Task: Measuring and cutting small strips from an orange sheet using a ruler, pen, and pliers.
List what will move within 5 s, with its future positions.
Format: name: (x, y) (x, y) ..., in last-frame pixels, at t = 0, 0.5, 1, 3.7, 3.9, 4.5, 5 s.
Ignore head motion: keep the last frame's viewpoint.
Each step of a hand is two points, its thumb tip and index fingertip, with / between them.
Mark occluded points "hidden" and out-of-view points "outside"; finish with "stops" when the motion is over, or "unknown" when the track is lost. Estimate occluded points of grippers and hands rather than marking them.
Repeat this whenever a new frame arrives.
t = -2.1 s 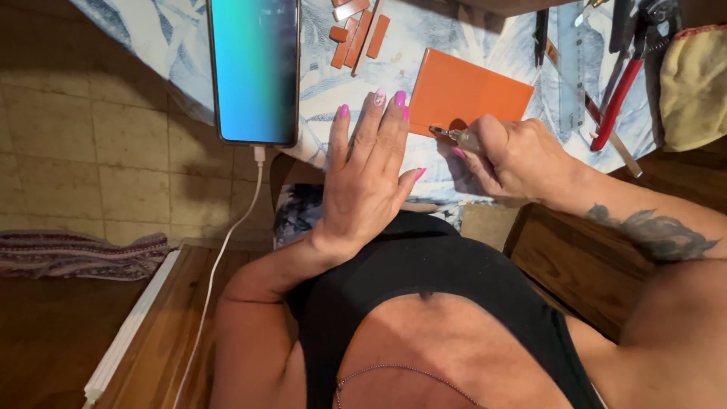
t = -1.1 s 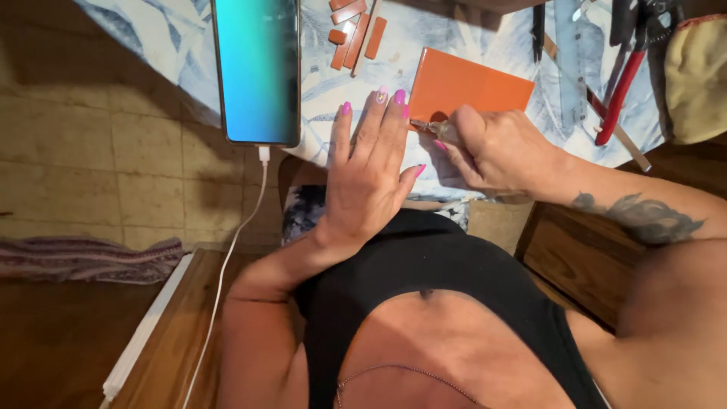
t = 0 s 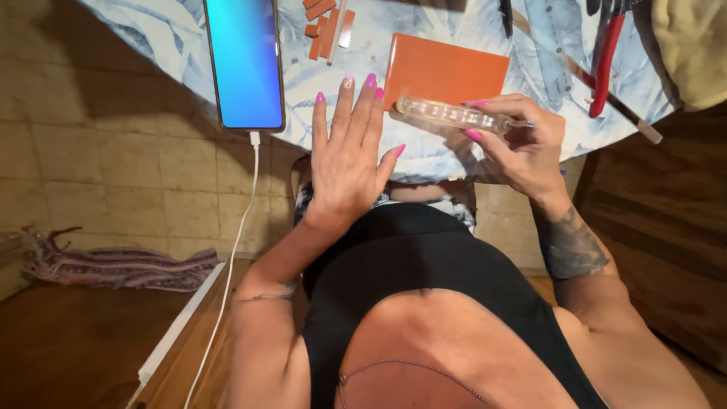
orange glass sheet: (446, 80) (446, 80) (444, 77) (431, 106) (426, 110) (418, 101) (402, 47)
clear-handled glass cutter: (457, 116) (533, 130) (592, 95) (610, 71) stops
left hand: (402, 145)/(380, 94) (404, 145)/(383, 90) (420, 116)/(418, 19) (398, 82)/(451, 29) (394, 89)/(443, 37) (390, 87)/(408, 19) (349, 27)/outside
right hand: (471, 130)/(482, 105) (538, 140)/(556, 126) (633, 48)/(638, 37) outside (575, 1)/outside outside (616, 8)/outside

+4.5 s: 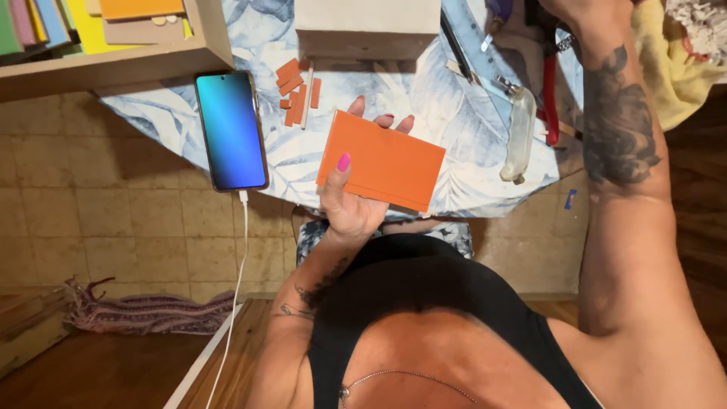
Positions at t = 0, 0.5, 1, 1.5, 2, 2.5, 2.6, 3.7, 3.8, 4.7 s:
orange glass sheet: (382, 160) (356, 127) (345, 129) (322, 127) (353, 126) (351, 118) (350, 119) (361, 122) (362, 121) (353, 124)
black-handled flat-jaw pliers: (537, 14) (511, 82) (502, 98) (483, 147) (478, 175) (465, 168) (465, 168) (459, 170) stops
left hand: (342, 160)/(356, 102) (294, 127)/(304, 52) (279, 134)/(293, 61) (227, 137)/(269, 49) (249, 130)/(294, 59) (262, 126)/(300, 53) (264, 129)/(300, 57) (282, 127)/(318, 59) (283, 125)/(320, 60) (274, 126)/(311, 66)
right hand: (524, 45)/(527, 32) (507, 90)/(507, 63) (458, 127)/(475, 94) (499, 172)/(501, 156) (493, 190)/(481, 178) (480, 184)/(479, 175) (479, 186)/(477, 176) (474, 184)/(472, 176) (471, 183)/(478, 177) (470, 184)/(467, 176)

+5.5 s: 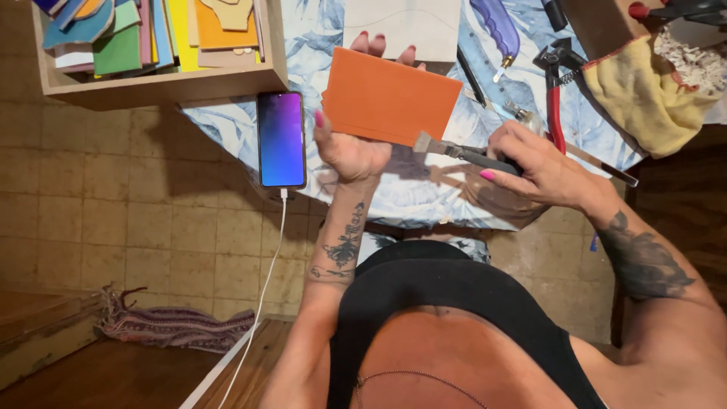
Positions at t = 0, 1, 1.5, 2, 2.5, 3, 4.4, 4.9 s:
orange glass sheet: (392, 98) (393, 115) (393, 113) (394, 110) (405, 116) (387, 108) (431, 145) (380, 145)
black-handled flat-jaw pliers: (469, 155) (471, 157) (469, 157) (470, 157) (480, 160) (495, 152) (515, 108) (504, 137)
long orange glass strip: hidden hidden hidden hidden (409, 152) (407, 174) hidden hidden
left hand: (318, 114)/(363, 39) (312, 102)/(357, 80) (311, 97)/(356, 76) (311, 96)/(359, 71) (341, 106)/(380, 72) (307, 118)/(362, 68) (374, 155)/(397, 94) (318, 138)/(342, 114)
right hand: (488, 173)/(493, 162) (488, 176)/(500, 161) (485, 174)/(499, 170) (487, 175)/(498, 168) (502, 186)/(504, 176) (524, 184)/(512, 166) (475, 147)/(493, 170) (516, 172)/(511, 171)

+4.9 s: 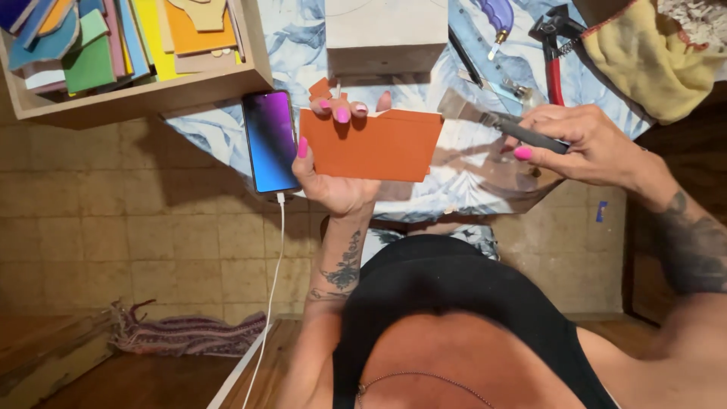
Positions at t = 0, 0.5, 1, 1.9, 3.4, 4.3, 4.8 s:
black-handled flat-jaw pliers: (501, 122) (478, 129) (478, 129) (475, 131) stops
left hand: (303, 143)/(326, 115) (314, 133)/(334, 107) (316, 133)/(335, 106) (318, 131)/(334, 105) stops
right hand: (517, 158)/(511, 157) (500, 157)/(502, 156) (499, 155)/(501, 153) (494, 158)/(492, 154) (488, 160)/(483, 155) (488, 160)/(488, 157) (499, 152)/(503, 131)

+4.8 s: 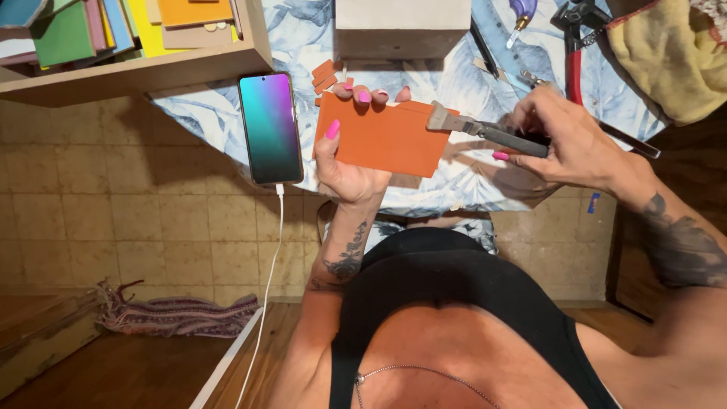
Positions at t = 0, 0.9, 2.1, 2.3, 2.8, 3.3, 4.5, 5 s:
orange glass sheet: (385, 135) (386, 136) (381, 139) (382, 138) (380, 139) (382, 144) (401, 152) (403, 151)
black-handled flat-jaw pliers: (487, 131) (484, 133) (480, 143) (480, 143) (479, 148) (490, 162) (484, 164) (484, 165)
left hand: (334, 127)/(349, 96) (338, 127)/(356, 106) (354, 132)/(384, 115) (354, 132)/(383, 116) (354, 134)/(384, 115) (345, 128)/(351, 78) (368, 135)/(421, 127) (375, 132)/(424, 129)
right hand: (515, 151)/(521, 129) (495, 169)/(504, 148) (505, 163)/(495, 157) (495, 165)/(498, 160) (500, 176)/(499, 140) (507, 195)/(492, 191) (499, 197)/(494, 187) (499, 195)/(495, 188)

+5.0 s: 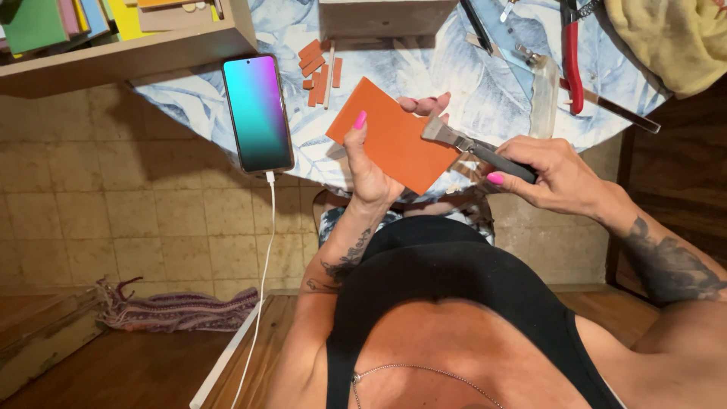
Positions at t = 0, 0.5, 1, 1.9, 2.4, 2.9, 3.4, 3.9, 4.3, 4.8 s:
orange glass sheet: (393, 136) (395, 137) (390, 134) (241, 14) (228, 7) outside outside stops
clear-handled glass cutter: (544, 99) (544, 99) (544, 99) (544, 99) (544, 99) (544, 99) (548, 90) (514, 106) stops
black-handled flat-jaw pliers: (477, 149) (477, 152) (490, 152) (497, 116) (573, 38) (572, 15) (600, 19) stops
red-handled nippers: (571, 44) (571, 44) (571, 44) (571, 44) (571, 44) (571, 44) (571, 44) (581, 28) (573, 26) (609, 9)
small orange glass shard: hidden hidden (437, 116) (419, 150) stops
left hand: (362, 117)/(413, 111) (366, 116)/(415, 113) (354, 111)/(407, 107) outside unknown
right hand: (493, 179)/(488, 172) (489, 185)/(513, 179) (506, 184)/(499, 183) (511, 157)/(524, 150) (568, 64)/(582, 69) (583, 8)/outside (534, 84)/(570, 73) (560, 56)/(574, 59) (558, 55)/(584, 67) (627, 20)/(648, 44)

